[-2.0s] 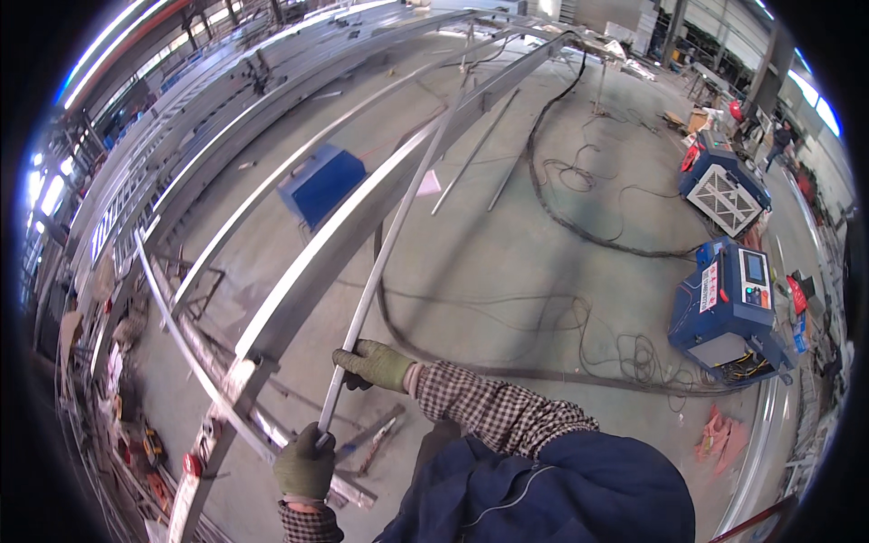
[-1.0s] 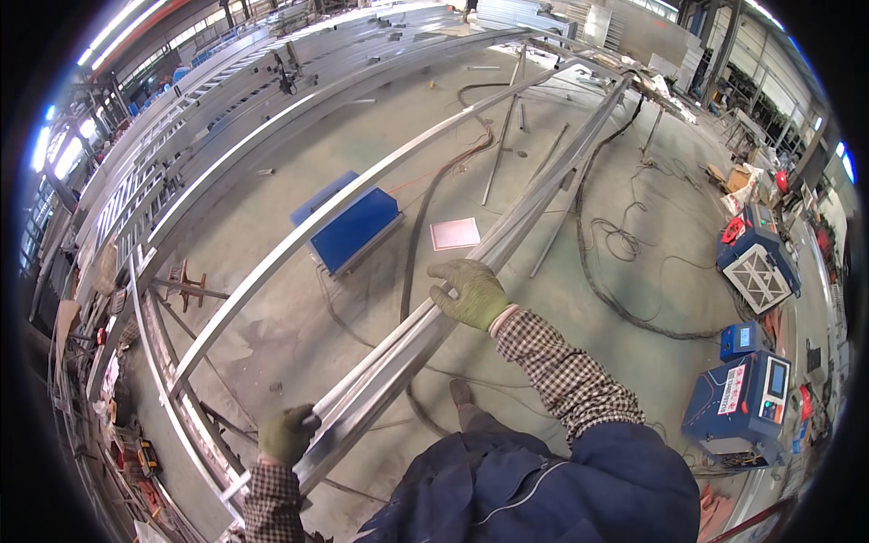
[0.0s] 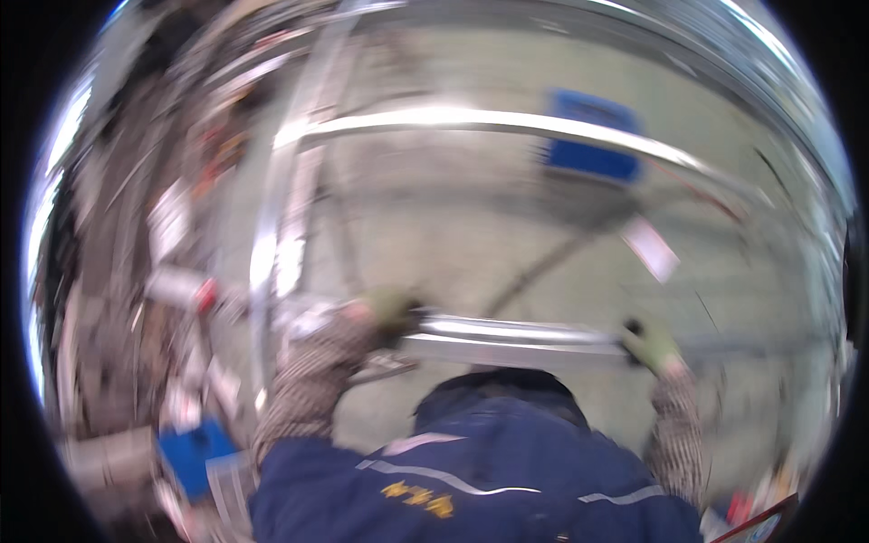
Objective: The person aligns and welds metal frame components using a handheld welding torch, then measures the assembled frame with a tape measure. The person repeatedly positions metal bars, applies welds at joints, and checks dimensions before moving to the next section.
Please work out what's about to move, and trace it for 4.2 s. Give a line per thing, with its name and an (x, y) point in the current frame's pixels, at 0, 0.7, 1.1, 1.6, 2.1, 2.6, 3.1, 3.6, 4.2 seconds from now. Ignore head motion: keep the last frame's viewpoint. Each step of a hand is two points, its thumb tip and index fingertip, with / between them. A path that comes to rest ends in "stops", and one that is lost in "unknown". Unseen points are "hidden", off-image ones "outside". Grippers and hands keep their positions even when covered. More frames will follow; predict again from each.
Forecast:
long thin metal bar: (577, 334) (678, 335) (708, 223) stops
long thin metal bar: (697, 337) (697, 337) (697, 337) (697, 337) (697, 337) (706, 333) (712, 346) (715, 355) (777, 383)
small marker pen: hidden (482, 276) (645, 367) (666, 384) (645, 357) (647, 332) (644, 354) (657, 375) hidden
left hand: (417, 328)/(423, 311) (488, 289)/(494, 282) (646, 377)/(652, 375) (669, 395)/(660, 384) (648, 364)/(640, 356) (647, 340)/(645, 328) (646, 362)/(640, 351) (658, 381)/(654, 375) (730, 421)/(725, 409)
right hand: (618, 335)/(620, 336) (597, 311)/(601, 301) (645, 393)/(644, 387) (660, 435)/(652, 433) (671, 402)/(664, 400) (689, 415)/(686, 411) (687, 407)/(681, 404) (683, 408)/(677, 404) (746, 394)/(739, 387)

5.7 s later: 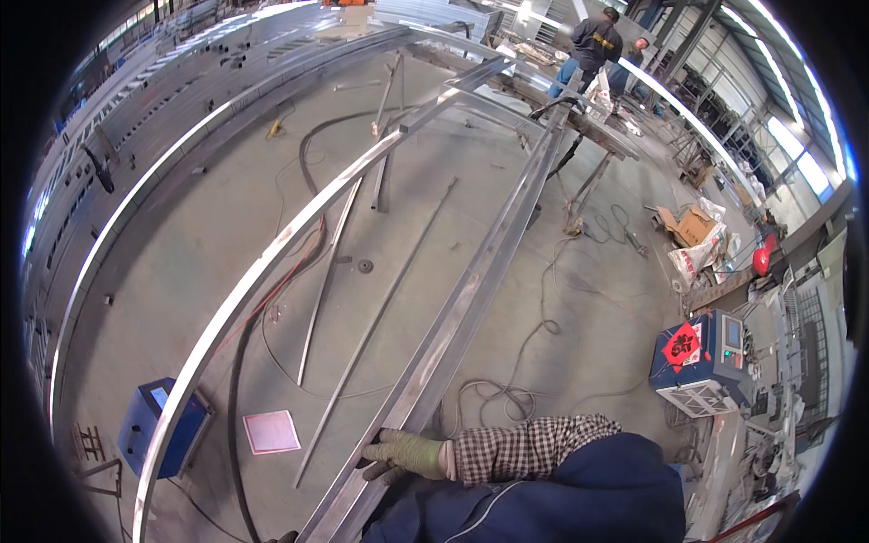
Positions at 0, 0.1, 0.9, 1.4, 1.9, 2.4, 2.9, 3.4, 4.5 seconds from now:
long thin metal bar: (451, 333) (443, 337) (371, 476) (339, 525) (340, 523) (353, 500) (407, 414) (395, 411) (515, 233)
small marker pen: hidden hidden outside outside outside hidden hidden hidden (504, 299)
left hand: outside/(295, 533) outside/(292, 537) outside/(314, 527) outside outside outside outside outside (512, 304)/(514, 298)
right hand: (358, 447)/(357, 449) (356, 455)/(356, 459) (400, 416)/(390, 407) (410, 409)/(403, 401) (422, 405)/(410, 404) (417, 410)/(408, 403) (394, 401)/(388, 394) (387, 394)/(381, 383) (514, 494)/(513, 493)

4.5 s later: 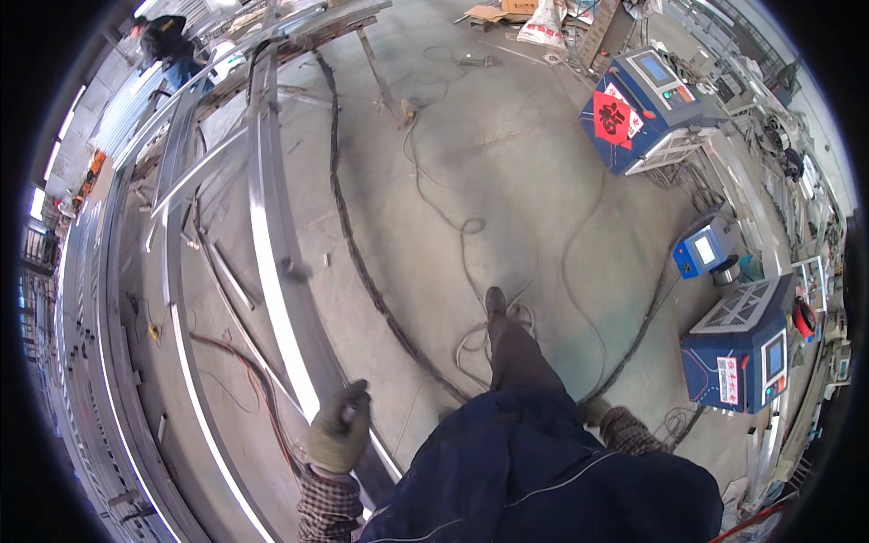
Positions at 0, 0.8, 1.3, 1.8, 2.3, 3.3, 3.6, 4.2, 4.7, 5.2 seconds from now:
small marker pen: (353, 406) hidden hidden outside outside outside outside (274, 8) (280, 5) hidden
left hand: (364, 401)/(362, 386) (456, 95)/(457, 113) (439, 29)/(439, 38) outside/(416, 0) outside outside outside (275, 6)/(277, 10) (281, 4)/(283, 7) outside
right hand: (576, 415)/(576, 411) (544, 139)/(545, 146) (550, 146)/(549, 154) (483, 1)/(484, 5) (465, 22)/(468, 24) (377, 2)/(377, 5) (375, 3)/(378, 5) (294, 1)/(295, 3) (313, 3)/(317, 4) (316, 15)/(317, 14)

